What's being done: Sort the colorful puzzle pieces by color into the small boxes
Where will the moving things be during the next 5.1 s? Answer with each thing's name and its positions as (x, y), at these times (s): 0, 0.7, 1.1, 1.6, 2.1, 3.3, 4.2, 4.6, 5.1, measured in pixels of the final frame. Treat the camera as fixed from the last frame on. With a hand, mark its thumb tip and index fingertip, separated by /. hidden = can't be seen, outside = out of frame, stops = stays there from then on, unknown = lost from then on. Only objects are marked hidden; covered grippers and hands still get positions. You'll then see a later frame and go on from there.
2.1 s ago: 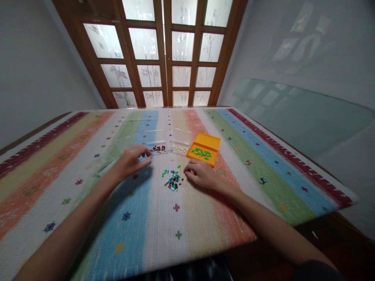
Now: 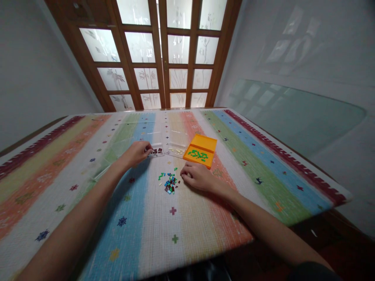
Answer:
cream puzzle piece: (161, 183) (162, 183) (162, 183) hidden hidden (173, 149) hidden hidden hidden
left hand: (151, 150)/(151, 153) (160, 178)/(163, 179) (162, 184)/(162, 187) (169, 177)/(170, 182) (168, 179)/(167, 186) (170, 150)/(172, 153) (167, 148)/(175, 145) (160, 169)/(167, 169) (161, 178)/(166, 176)

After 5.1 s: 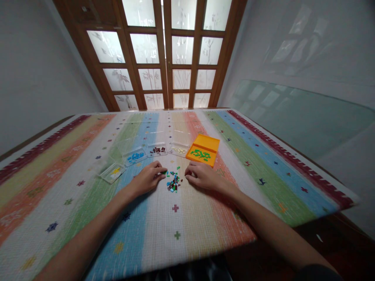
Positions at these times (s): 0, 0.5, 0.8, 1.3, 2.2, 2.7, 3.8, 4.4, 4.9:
green puzzle pieces: (165, 173) (165, 171) hidden hidden (196, 154) hidden hidden hidden hidden
blue puzzle piece: hidden hidden hidden (168, 173) hidden hidden (169, 172) (136, 151) hidden
left hand: (164, 176)/(169, 174) (161, 174)/(164, 177) (158, 173)/(162, 178) (159, 168)/(163, 172) (194, 154)/(194, 155) (182, 149)/(187, 150) (169, 173)/(170, 176) (135, 152)/(134, 153) (138, 153)/(141, 154)

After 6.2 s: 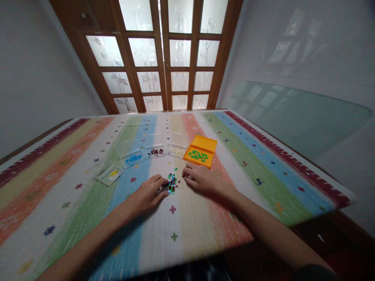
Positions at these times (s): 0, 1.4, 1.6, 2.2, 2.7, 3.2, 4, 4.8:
dark red puzzle piece: hidden hidden hidden (168, 192) (168, 191) (158, 169) (156, 148) hidden
left hand: (167, 193)/(169, 188) (167, 194)/(167, 194) (167, 194)/(167, 195) (167, 194)/(169, 196) (165, 192)/(170, 194) (157, 172)/(158, 169) (155, 150)/(157, 150) (164, 180)/(167, 179)

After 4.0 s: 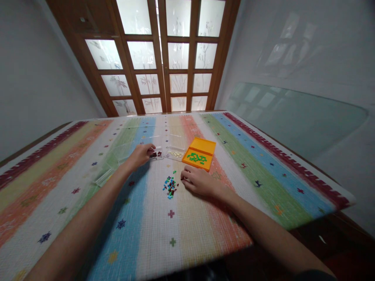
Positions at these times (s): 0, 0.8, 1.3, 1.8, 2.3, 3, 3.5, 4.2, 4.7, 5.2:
blue puzzle piece: (164, 188) (164, 188) (165, 187) (165, 186) (165, 186) (144, 167) (131, 155) hidden hidden hidden
left hand: (154, 153)/(156, 152) (162, 184)/(166, 183) (164, 187)/(168, 186) (164, 189)/(170, 186) (166, 189)/(169, 189) (146, 179)/(149, 184) (130, 156)/(130, 158) (129, 154)/(135, 153) (168, 183)/(173, 180) (173, 178)/(180, 174)

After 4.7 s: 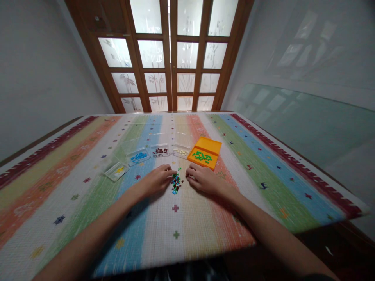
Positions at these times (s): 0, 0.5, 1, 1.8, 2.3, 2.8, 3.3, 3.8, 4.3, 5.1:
green puzzle piece: (180, 169) (180, 168) (180, 169) (189, 152) (200, 151) hidden hidden hidden hidden hidden
green puzzle piece: hidden hidden hidden hidden hidden hidden (175, 164) (181, 160) (195, 152) hidden
left hand: (173, 178)/(178, 177) (177, 175)/(185, 171) (177, 171)/(179, 175) (185, 154)/(187, 156) (197, 152)/(199, 154) (195, 149)/(203, 150) (173, 161)/(176, 162) (179, 160)/(179, 163) (193, 153)/(194, 154) (171, 180)/(177, 180)

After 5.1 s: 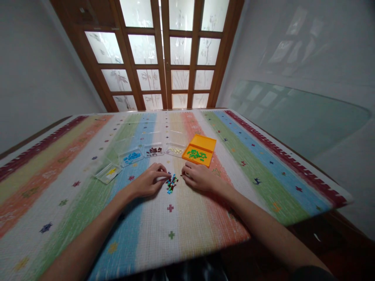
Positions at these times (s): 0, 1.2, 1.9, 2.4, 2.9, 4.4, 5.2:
dark red puzzle piece: (169, 177) (148, 148) hidden hidden hidden hidden hidden
left hand: (166, 180)/(172, 179) (147, 149)/(148, 150) (152, 153)/(158, 152) (178, 175)/(178, 177) (173, 173)/(173, 176) (167, 180)/(171, 182) (169, 183)/(173, 182)
right hand: (184, 176)/(184, 177) (184, 175)/(185, 178) (184, 175)/(182, 177) (180, 173)/(180, 176) (181, 174)/(180, 175) (179, 181)/(176, 179) (182, 180)/(180, 181)

